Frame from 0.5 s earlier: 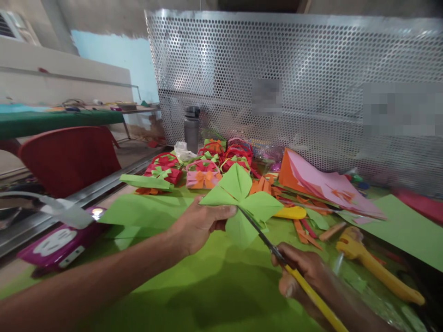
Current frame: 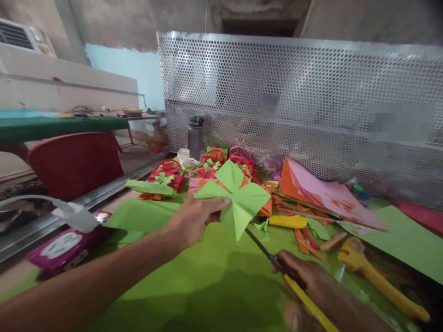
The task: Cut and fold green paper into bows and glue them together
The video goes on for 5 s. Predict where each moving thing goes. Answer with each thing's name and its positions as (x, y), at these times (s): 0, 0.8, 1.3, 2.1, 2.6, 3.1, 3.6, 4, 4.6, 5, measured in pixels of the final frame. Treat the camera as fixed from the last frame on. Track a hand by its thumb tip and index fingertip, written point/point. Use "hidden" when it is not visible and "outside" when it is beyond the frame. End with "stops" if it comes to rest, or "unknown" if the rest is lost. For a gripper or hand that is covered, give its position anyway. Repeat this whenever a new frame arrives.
green paper bow cutout: (246, 215) (254, 223) (263, 234) (262, 239) (257, 238) (260, 231) (264, 235) (264, 237) (267, 239) (266, 251)
scissors with yellow and red handles: (284, 270) (272, 301) stops
right hand: (273, 302)/(279, 286) (272, 282)/(258, 256) (267, 270)/(257, 263) (273, 265)/(257, 252) (285, 268)/(262, 264) (285, 250)/(268, 235) (281, 243)/(273, 240) (281, 244)/(272, 242) (284, 245)/(278, 247) (280, 251)/(269, 240)

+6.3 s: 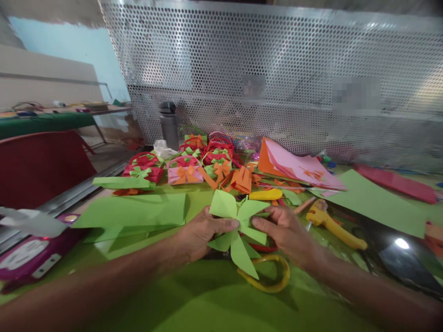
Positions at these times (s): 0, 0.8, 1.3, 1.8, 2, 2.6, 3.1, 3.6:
left hand: (244, 224)/(247, 215) (248, 227)/(248, 215) (246, 225)/(249, 212) (245, 225)/(249, 210) (243, 221)/(246, 208) (242, 216)/(242, 209) (228, 200)/(229, 196) (233, 223)/(230, 226)

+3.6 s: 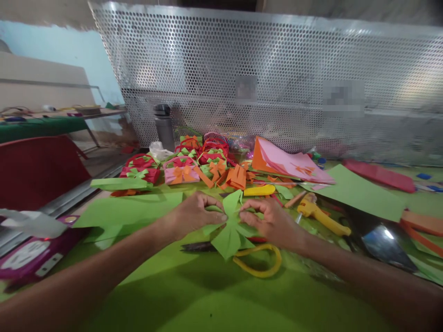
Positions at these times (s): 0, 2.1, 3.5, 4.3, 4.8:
green paper bow cutout: (231, 221) (200, 177) (218, 200) (223, 201) (229, 206)
scissors with yellow and red handles: (236, 255) (246, 198) (254, 181) stops
left hand: (228, 215)/(225, 218) (196, 176)/(192, 174) (216, 197)/(210, 199) (221, 199)/(213, 202) unknown
right hand: (242, 212)/(241, 220) (252, 208)/(247, 194) (253, 177)/(242, 187) (235, 213)/(233, 216) (235, 216)/(236, 221)

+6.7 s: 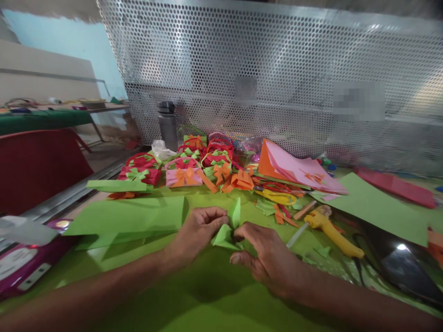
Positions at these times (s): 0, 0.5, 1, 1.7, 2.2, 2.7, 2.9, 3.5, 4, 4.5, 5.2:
green paper bow cutout: (230, 229) (233, 230) (235, 231) (236, 232) (234, 225) (222, 210) (218, 204) (218, 202) (213, 199) (207, 196) (212, 212)
scissors with yellow and red handles: (264, 192) (264, 192) (264, 192) (264, 192) (264, 192) (268, 191) (269, 192) (280, 179) (263, 196) (262, 211) (258, 222)
small orange paper bag: (242, 181) (242, 181) (242, 181) (242, 181) (242, 181) (242, 181) (242, 181) (252, 159) stops
right hand: (233, 262)/(234, 246) (252, 215)/(240, 216) (239, 234)/(241, 226) (240, 226)/(246, 194) (249, 209)/(249, 189) (280, 193)/(273, 193) (279, 195)/(270, 191) (270, 181)/(270, 177) (269, 207)/(256, 196) (259, 222)/(255, 220) (253, 238)/(259, 232)

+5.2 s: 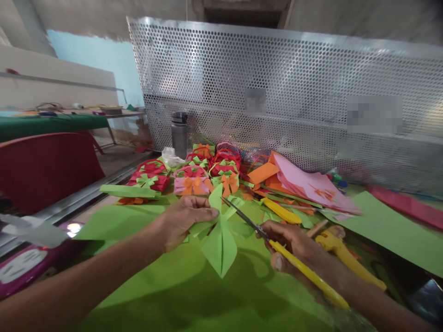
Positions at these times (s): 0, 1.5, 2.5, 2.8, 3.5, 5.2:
green paper bow cutout: (221, 226) (224, 225) (236, 234) (238, 239) (250, 255) (288, 206)
scissors with yellow and red handles: (270, 241) (276, 223) (274, 210) stops
left hand: (222, 214)/(215, 216) (222, 215)/(216, 217) (237, 229)/(227, 235) (240, 230)/(233, 240) (239, 226)/(242, 235) (235, 263)/(232, 258)
right hand: (264, 258)/(269, 251) (265, 232)/(267, 223) (264, 233)/(264, 225) (243, 269)/(242, 252) (251, 246)/(249, 252) (288, 210)/(291, 219)

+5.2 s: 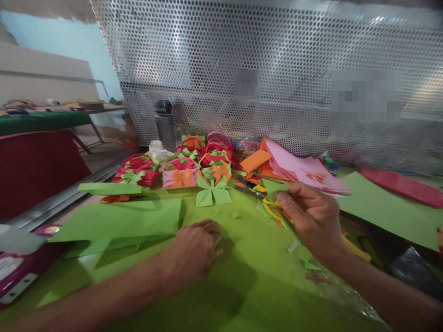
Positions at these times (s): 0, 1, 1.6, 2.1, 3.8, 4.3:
green paper bow cutout: (276, 191) (245, 242) (241, 240) stops
left hand: (227, 250)/(224, 246) (238, 272)/(233, 260) (235, 275)/(227, 266) (232, 265)/(222, 268) unknown
right hand: (276, 195)/(280, 203) (255, 214)/(251, 211) (265, 207)/(260, 202) (264, 258)/(265, 248) (307, 180)/(307, 184) (340, 236)/(335, 221)

